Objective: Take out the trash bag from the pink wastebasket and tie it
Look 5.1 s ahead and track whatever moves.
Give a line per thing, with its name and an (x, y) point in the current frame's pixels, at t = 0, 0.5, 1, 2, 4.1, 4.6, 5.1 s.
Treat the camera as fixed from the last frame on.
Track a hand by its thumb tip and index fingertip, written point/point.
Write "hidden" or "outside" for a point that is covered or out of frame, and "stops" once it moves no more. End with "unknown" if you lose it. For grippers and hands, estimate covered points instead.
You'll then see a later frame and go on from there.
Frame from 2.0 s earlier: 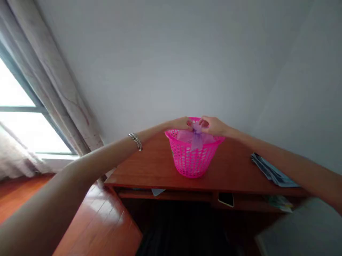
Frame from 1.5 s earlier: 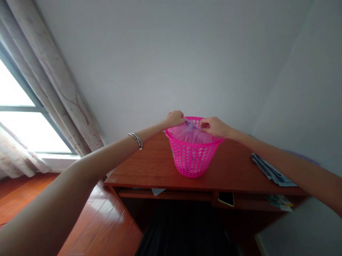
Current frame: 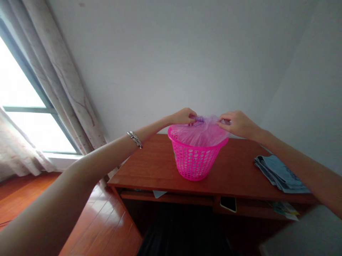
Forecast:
translucent purple trash bag with rubbish: (198, 137) (202, 134) (197, 155) (195, 149) (197, 152) (198, 155) (199, 155)
left hand: (194, 122)/(195, 124) (163, 112)/(161, 111) (182, 156)/(194, 144) unknown
right hand: (218, 123)/(220, 126) (253, 142)/(251, 142) (230, 211)/(225, 212) (237, 158)/(229, 141) (230, 148)/(228, 144) unknown

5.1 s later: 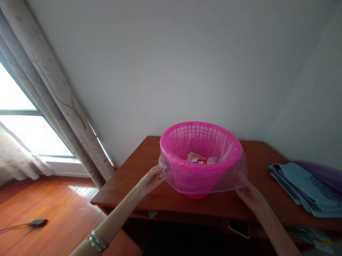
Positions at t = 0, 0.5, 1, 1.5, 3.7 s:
left hand: (163, 167)/(163, 166) (160, 161)/(162, 161) unknown
right hand: (239, 180)/(240, 175) (235, 167)/(231, 169) (231, 148)/(227, 147) (234, 162)/(232, 160) (242, 198)/(243, 194)

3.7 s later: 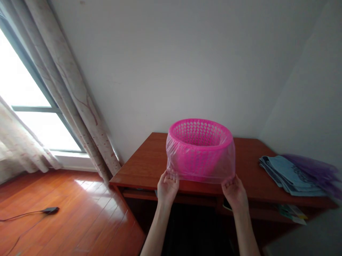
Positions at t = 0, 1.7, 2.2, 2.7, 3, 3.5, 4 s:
translucent purple trash bag with rubbish: (200, 155) (199, 141) (198, 141) (200, 134) (201, 128) (202, 122) (203, 126)
left hand: (169, 173)/(167, 170) (169, 123)/(164, 124) (166, 123)/(173, 124) (173, 113)/(166, 116) (162, 110)/(158, 109) (135, 83)/(137, 82) (137, 108)/(144, 106)
right hand: (232, 177)/(234, 175) (230, 129)/(234, 132) (221, 127)/(221, 128) (234, 119)/(241, 124) (250, 115)/(252, 116) (271, 99)/(269, 99) (283, 123)/(271, 118)

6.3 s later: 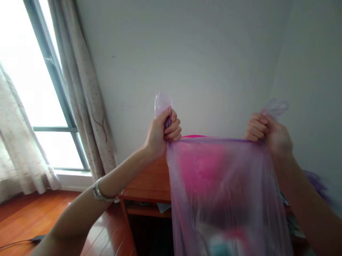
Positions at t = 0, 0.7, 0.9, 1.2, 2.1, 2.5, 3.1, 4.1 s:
translucent purple trash bag with rubbish: (224, 203) (199, 166) (199, 163) (198, 169) (200, 173) (202, 176) (201, 176) (204, 180)
left hand: (173, 105)/(171, 119) (177, 116)/(178, 121) (178, 117)/(178, 121) (186, 120)/(185, 127) (200, 139)/(193, 142) (196, 135)/(198, 140) (189, 135)/(191, 135) (204, 130)/(206, 132)
right hand: (257, 107)/(265, 124) (218, 117)/(219, 124) (217, 117)/(218, 123) (210, 127)/(214, 129) (204, 131)/(199, 135) (201, 139)/(200, 144) (212, 140)/(207, 137) (205, 133)/(201, 135)

